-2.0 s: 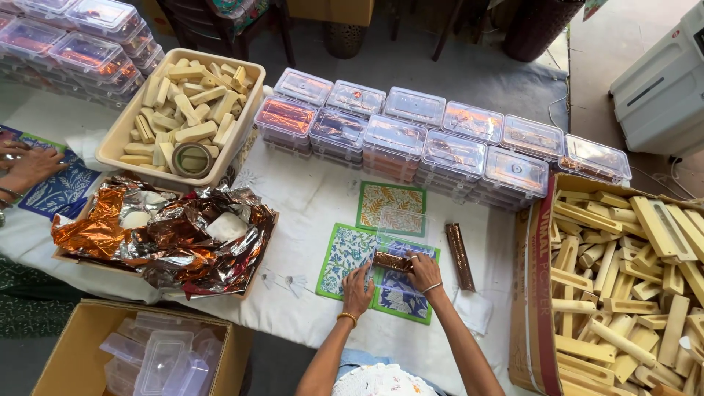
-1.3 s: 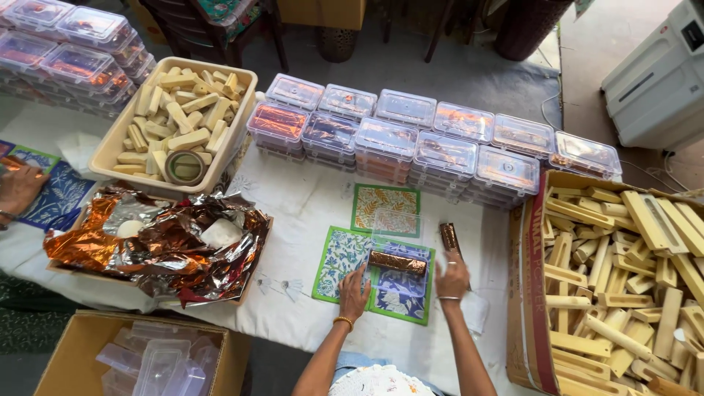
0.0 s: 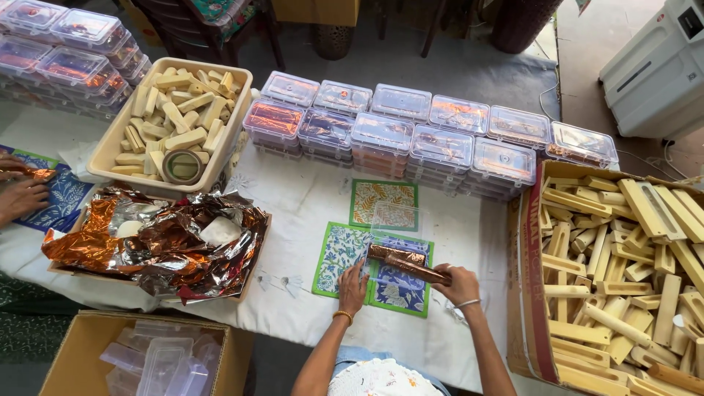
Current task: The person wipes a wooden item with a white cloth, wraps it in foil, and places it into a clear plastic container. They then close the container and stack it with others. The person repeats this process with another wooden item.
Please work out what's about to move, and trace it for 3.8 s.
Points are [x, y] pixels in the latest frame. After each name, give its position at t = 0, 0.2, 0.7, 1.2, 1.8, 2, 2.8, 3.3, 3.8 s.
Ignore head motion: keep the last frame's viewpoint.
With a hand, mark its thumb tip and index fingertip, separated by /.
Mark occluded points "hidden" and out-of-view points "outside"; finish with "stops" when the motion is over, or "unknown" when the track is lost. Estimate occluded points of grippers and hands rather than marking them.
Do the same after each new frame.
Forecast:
copper foil-wrapped block: [417, 271] [397, 272] [392, 270] [391, 274] [391, 272] [392, 271] [395, 272] [395, 272] [395, 266]
left hand: [368, 273]/[363, 258] [368, 272]/[363, 258] [368, 272]/[363, 257] [368, 273]/[364, 259] [369, 273]/[365, 259] [369, 273]/[365, 259] [371, 272]/[366, 257] [372, 269]/[367, 256] [367, 257]/[367, 251]
right hand: [430, 284]/[436, 268] [413, 284]/[417, 266] [404, 281]/[407, 267] [401, 283]/[405, 270] [404, 284]/[406, 270] [415, 283]/[415, 273] [413, 286]/[444, 260] [432, 240]/[440, 238] [417, 284]/[421, 262]

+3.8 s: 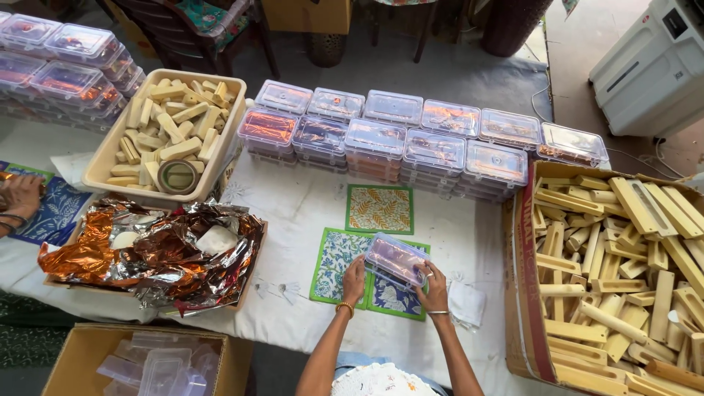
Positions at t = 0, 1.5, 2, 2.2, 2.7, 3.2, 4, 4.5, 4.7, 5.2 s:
clear plastic container: [396, 261] [402, 257] [355, 209] [326, 134] [331, 100] [341, 95] stops
copper foil-wrapped block: [398, 255] [406, 250] [360, 203] [328, 128] hidden hidden hidden hidden hidden hidden
copper foil-wrapped block: [392, 267] [398, 265] [352, 218] [323, 143] hidden hidden hidden hidden hidden hidden
left hand: [363, 259]/[364, 253] [391, 264]/[383, 262] [341, 224]/[336, 219] [312, 149]/[307, 153] [319, 99]/[313, 111] [324, 101]/[310, 105] [386, 295]/[375, 265] stops
right hand: [414, 284]/[418, 263] [401, 292]/[420, 267] [402, 304]/[418, 285] [400, 306]/[416, 287] [394, 310]/[409, 294] [395, 306]/[411, 288] [401, 292]/[416, 273] [472, 264]/[473, 257] [555, 245]/[553, 239] [571, 241]/[574, 246]

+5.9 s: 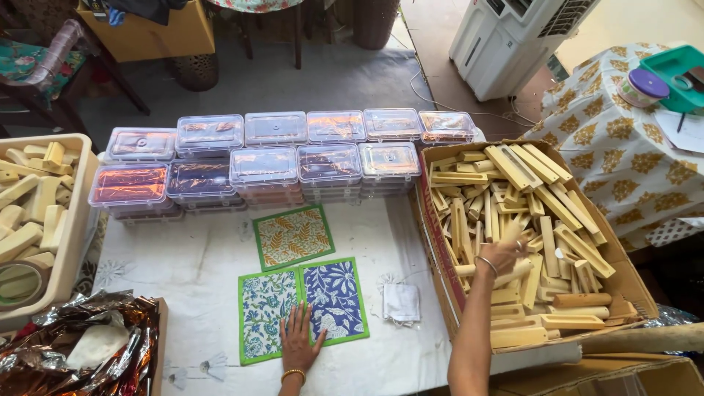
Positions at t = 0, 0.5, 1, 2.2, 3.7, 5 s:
white cloth: [401, 303] [401, 303] [401, 303] [401, 303] [398, 299] [339, 287]
slotted wooden block: hidden hidden hidden [305, 298] [318, 303] [329, 293]
slotted wooden block: hidden hidden hidden [330, 314] [374, 277] [374, 277]
rounded wooden block: [508, 239] [502, 267] stops
left hand: [326, 329]/[309, 303] [324, 327]/[307, 301] [324, 325]/[307, 299] [311, 301]/[317, 301] [313, 315]/[316, 312] [311, 303]/[317, 293]
right hand: [495, 242]/[519, 235] [466, 245]/[487, 238] [468, 236]/[484, 218] [328, 310]/[330, 302] [391, 303]/[396, 285] [340, 288]/[338, 282]

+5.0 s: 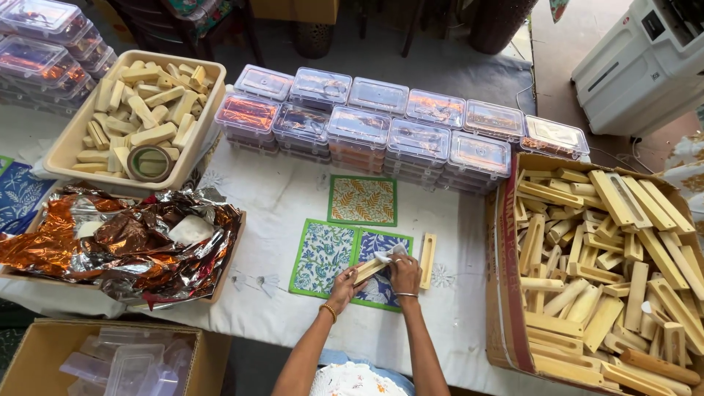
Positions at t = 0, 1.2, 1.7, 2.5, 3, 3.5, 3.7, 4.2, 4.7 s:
white cloth: [393, 255] [360, 270] [366, 266] [386, 254] [383, 257] [357, 269] [362, 267] [377, 261] [386, 261]
left hand: [356, 267]/[364, 262] [350, 266]/[357, 261] [341, 261]/[360, 261] [345, 261]/[360, 259] [346, 261]/[360, 260] [338, 260]/[359, 260] [342, 261]/[359, 262] stops
right hand: [388, 262]/[388, 256] [363, 274]/[367, 266] [359, 277]/[362, 266] [370, 262]/[375, 256] [378, 265]/[381, 257] [354, 278]/[356, 269] [364, 275]/[365, 265] [367, 270]/[370, 260] [380, 266]/[383, 258]

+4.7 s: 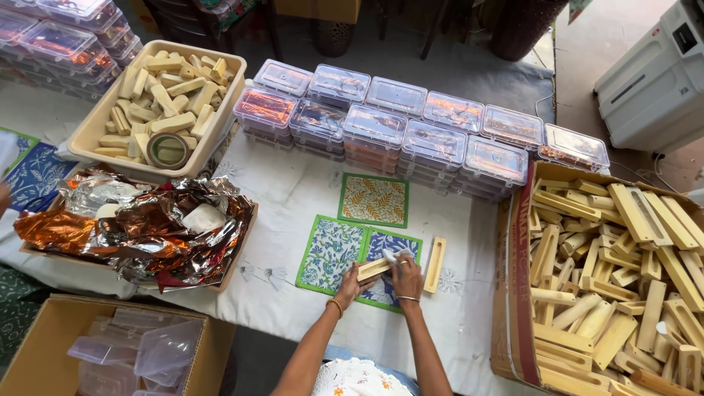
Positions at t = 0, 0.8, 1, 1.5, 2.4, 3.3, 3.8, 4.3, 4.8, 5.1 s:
white cloth: [396, 261] [371, 264] [368, 265] [394, 257] [386, 259] [374, 265] [403, 250] [369, 267] [403, 251] [372, 265]
right hand: [390, 266]/[393, 258] [370, 272]/[373, 263] [365, 280]/[358, 261] [379, 269]/[377, 251] [373, 272]/[373, 254] [362, 279]/[364, 259] [389, 258]/[393, 242] [359, 283]/[359, 264] [390, 257]/[394, 242] [362, 281]/[359, 264]

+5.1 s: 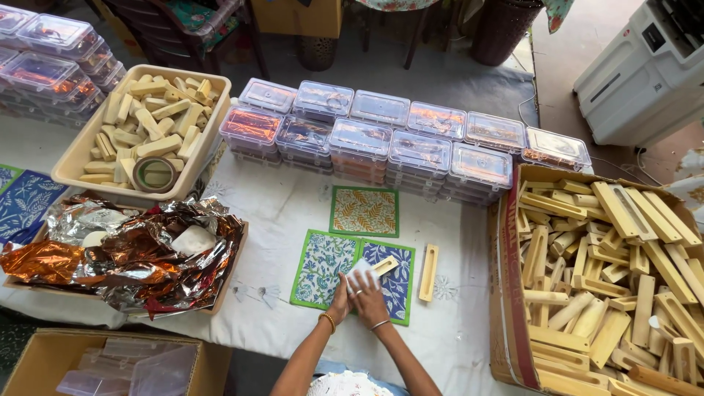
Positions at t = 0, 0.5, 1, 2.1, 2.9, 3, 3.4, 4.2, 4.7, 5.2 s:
white cloth: [362, 276] [384, 258] [369, 266] [387, 273] [397, 274] [402, 281] [383, 282] [387, 281] [401, 284] [396, 286]
slotted wooden block: [375, 272] [371, 278] [371, 255] [385, 269] [388, 282] [387, 288] [385, 265] [389, 266] [390, 286] [396, 280]
left hand: [339, 271]/[357, 272] [361, 278]/[370, 284] [363, 270]/[364, 273] [374, 285]/[366, 289] [376, 291]/[370, 298] [376, 293]/[371, 300] [371, 279]/[367, 286] [379, 280]/[371, 282] [379, 295]/[371, 296] [383, 295]/[376, 296]
right hand: [353, 293]/[349, 275] [375, 267]/[373, 255] [369, 269]/[378, 263] [389, 269]/[391, 265] [397, 275]/[401, 268] [401, 275]/[402, 270] [379, 276]/[377, 273] [387, 273]/[383, 270] [403, 273]/[401, 271] [414, 273]/[398, 268]

